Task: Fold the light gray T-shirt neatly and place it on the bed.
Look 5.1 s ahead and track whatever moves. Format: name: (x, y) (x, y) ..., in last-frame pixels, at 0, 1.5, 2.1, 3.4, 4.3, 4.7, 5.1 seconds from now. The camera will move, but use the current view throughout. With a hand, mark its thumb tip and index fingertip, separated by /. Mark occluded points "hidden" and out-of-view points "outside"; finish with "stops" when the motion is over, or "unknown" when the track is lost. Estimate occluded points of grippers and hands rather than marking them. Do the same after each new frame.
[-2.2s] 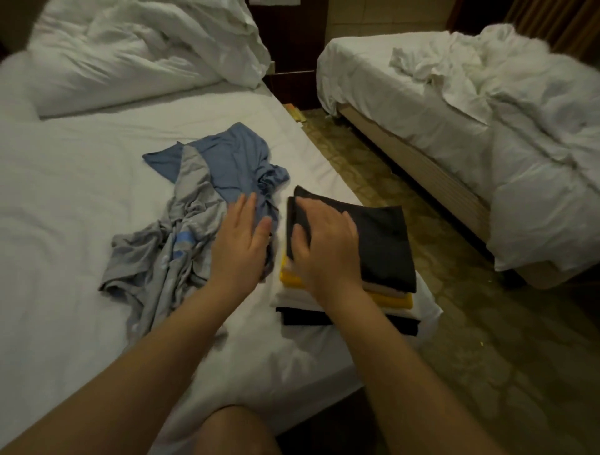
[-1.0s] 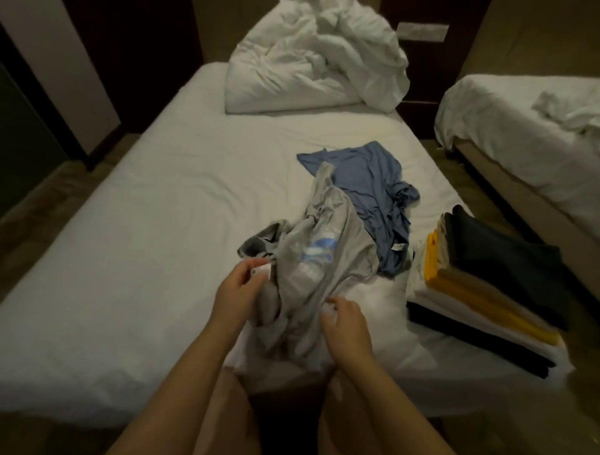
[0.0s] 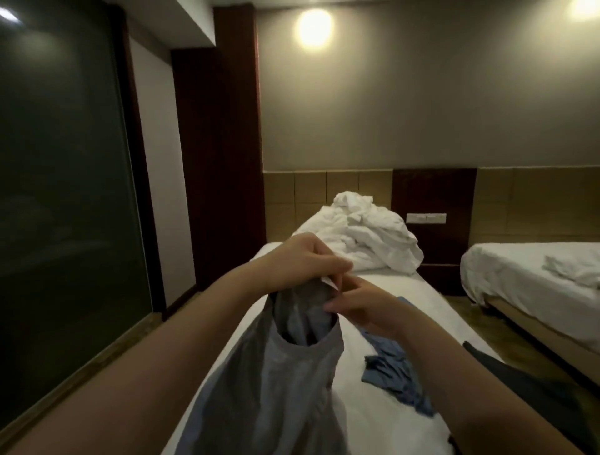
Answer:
light gray printed T-shirt: (277, 389) (341, 388) (338, 383) (360, 280) (356, 295) (345, 307) (340, 310)
left hand: (357, 261)/(344, 286) (261, 266)/(261, 276) (257, 269)/(250, 269) (273, 155)/(276, 167) (275, 138)/(280, 153) (270, 158)/(277, 168) (274, 178)/(278, 192)
right hand: (323, 311)/(303, 274) (416, 261)/(407, 259) (395, 264)/(397, 265) (408, 143)/(410, 154) (423, 135)/(416, 150) (425, 164)/(415, 174) (414, 184)/(412, 195)

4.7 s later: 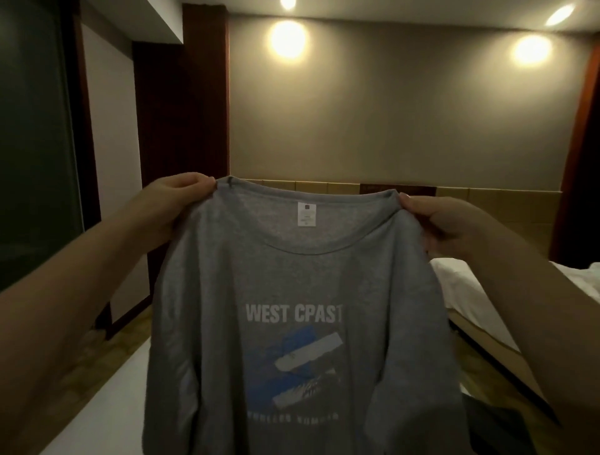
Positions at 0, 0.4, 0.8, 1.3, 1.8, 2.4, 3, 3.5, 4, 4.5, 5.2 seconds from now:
light gray printed T-shirt: (300, 361) (295, 364) (299, 388) outside outside outside (314, 342) (330, 338) (351, 340) (328, 351) (339, 356)
left hand: (218, 182)/(227, 193) (224, 204)/(228, 219) (234, 234)/(240, 249) (287, 342)/(298, 347) (310, 350)/(302, 340) (297, 350)/(316, 341) (289, 256)/(292, 250) (304, 258)/(297, 266) (311, 290)/(315, 304) (290, 254)/(283, 272) (264, 264)/(268, 277)
right hand: (392, 197)/(382, 206) (380, 217)/(378, 229) (372, 235)/(370, 237) (286, 339)/(283, 360) (308, 354)/(295, 362) (298, 346)/(288, 313) (330, 183)/(338, 196) (315, 180)/(333, 192) (357, 184)/(357, 200) (382, 221)/(391, 240) (381, 227)/(386, 239)

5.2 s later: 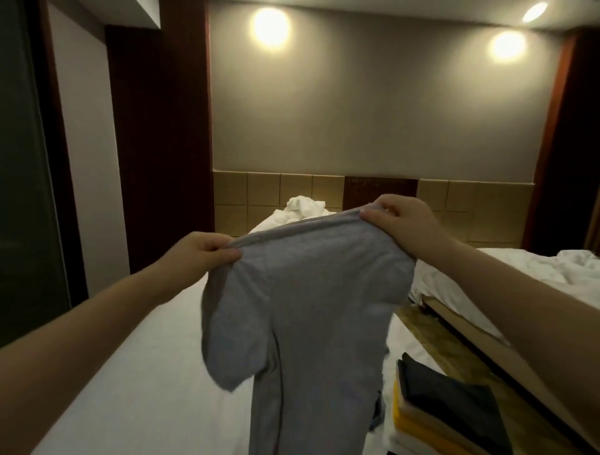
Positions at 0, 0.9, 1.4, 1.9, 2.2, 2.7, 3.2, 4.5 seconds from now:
light gray printed T-shirt: (317, 338) (316, 367) (285, 385) (309, 378) (307, 354) (280, 248) (276, 229) outside
left hand: (243, 251)/(247, 264) (214, 237)/(219, 261) (156, 297)/(201, 278) (190, 316)/(203, 300) (196, 286)/(200, 285) (223, 176)/(225, 173) (211, 220)/(216, 219) outside
right hand: (357, 213)/(363, 225) (342, 237)/(345, 237) (396, 284)/(359, 271) (390, 268)/(350, 249) (367, 246)/(344, 229) (327, 144)/(325, 137) (340, 182)/(334, 183) outside

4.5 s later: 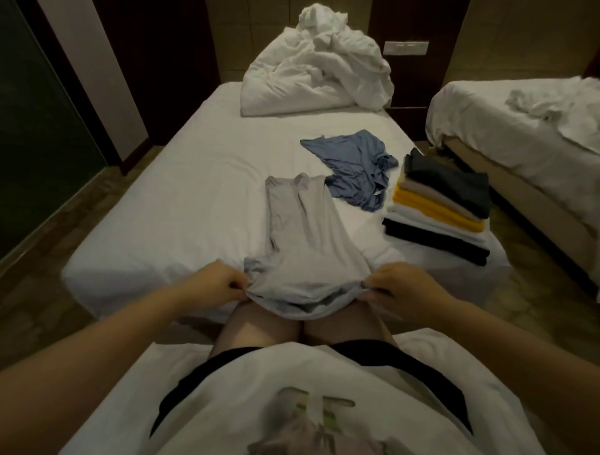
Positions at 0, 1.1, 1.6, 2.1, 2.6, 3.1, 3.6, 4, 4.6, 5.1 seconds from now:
light gray printed T-shirt: (305, 249) (305, 235) (302, 224) (301, 216) (303, 224) (304, 228) (304, 230) (301, 219) (302, 236) (302, 247)
left hand: (244, 296)/(240, 303) (274, 185)/(268, 186) (282, 172)/(284, 169) (270, 163)/(272, 158) (266, 178)/(266, 181) (277, 178)/(275, 184) (279, 179)/(278, 180) (272, 169)/(265, 170) (271, 172)/(263, 174) (262, 205)/(247, 196)
right hand: (358, 294)/(382, 301) (314, 178)/(315, 177) (303, 189)/(293, 168) (313, 181)/(313, 181) (319, 175)/(324, 177) (321, 180)/(321, 180) (320, 177)/(326, 179) (320, 170)/(324, 169) (323, 175)/(329, 169) (331, 212)/(343, 203)

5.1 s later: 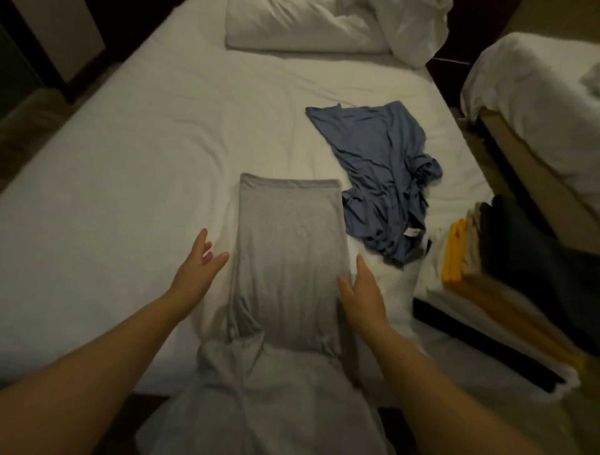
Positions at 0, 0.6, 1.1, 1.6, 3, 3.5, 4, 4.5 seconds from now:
light gray printed T-shirt: (286, 324) (283, 371) (287, 403) (290, 367) (288, 366) stops
left hand: (228, 252)/(207, 226) (219, 437)/(200, 381) outside/(168, 430) outside/(126, 432) outside outside outside outside
right hand: (340, 273)/(359, 253) outside/(333, 442) outside outside (277, 410)/(298, 389) (240, 409)/(276, 367) (247, 430)/(245, 393) (271, 428)/(291, 359)

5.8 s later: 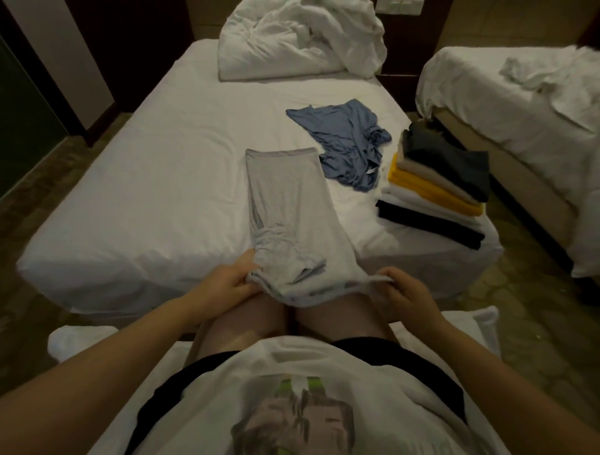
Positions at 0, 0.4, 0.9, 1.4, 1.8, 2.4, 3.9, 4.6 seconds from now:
light gray printed T-shirt: (298, 230) (296, 225) (299, 180) (290, 198) (289, 194) (288, 185) (282, 214) (285, 212)
left hand: (268, 285)/(268, 281) (266, 259)/(275, 262) (261, 159)/(264, 169) (250, 158)/(265, 167) (259, 170)/(262, 178) (257, 218)/(250, 209) (251, 253)/(253, 250) (247, 251)/(245, 253)
right hand: (372, 280)/(365, 284) (357, 286)/(356, 271) (343, 166)/(342, 163) (310, 161)/(314, 168) (309, 163)/(314, 172) (325, 217)/(336, 208) (301, 269)/(323, 244) (324, 245)/(324, 252)

